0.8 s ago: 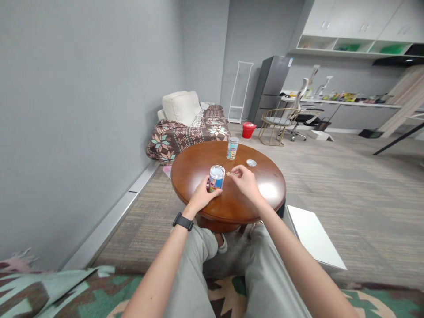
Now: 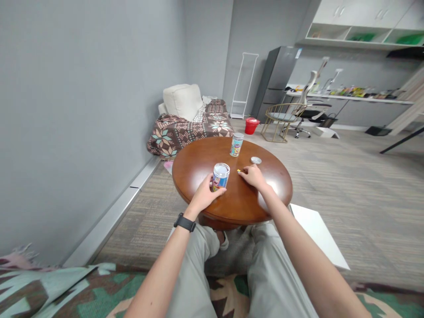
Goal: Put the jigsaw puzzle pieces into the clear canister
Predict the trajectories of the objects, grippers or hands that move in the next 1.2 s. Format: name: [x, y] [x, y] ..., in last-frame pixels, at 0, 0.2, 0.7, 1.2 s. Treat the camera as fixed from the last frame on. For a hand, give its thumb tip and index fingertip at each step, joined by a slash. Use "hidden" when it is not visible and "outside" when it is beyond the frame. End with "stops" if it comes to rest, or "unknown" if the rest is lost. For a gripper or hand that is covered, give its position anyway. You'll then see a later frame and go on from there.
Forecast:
blue printed puzzle canister: [221, 177] [220, 176] [218, 168] [219, 179]
left hand: [225, 189]/[220, 179] [225, 189]/[219, 178] [224, 180]/[217, 170] [225, 189]/[217, 180]
right hand: [241, 172]/[241, 173] [238, 171]/[236, 174] [236, 173]/[233, 174] [231, 162]/[222, 162]

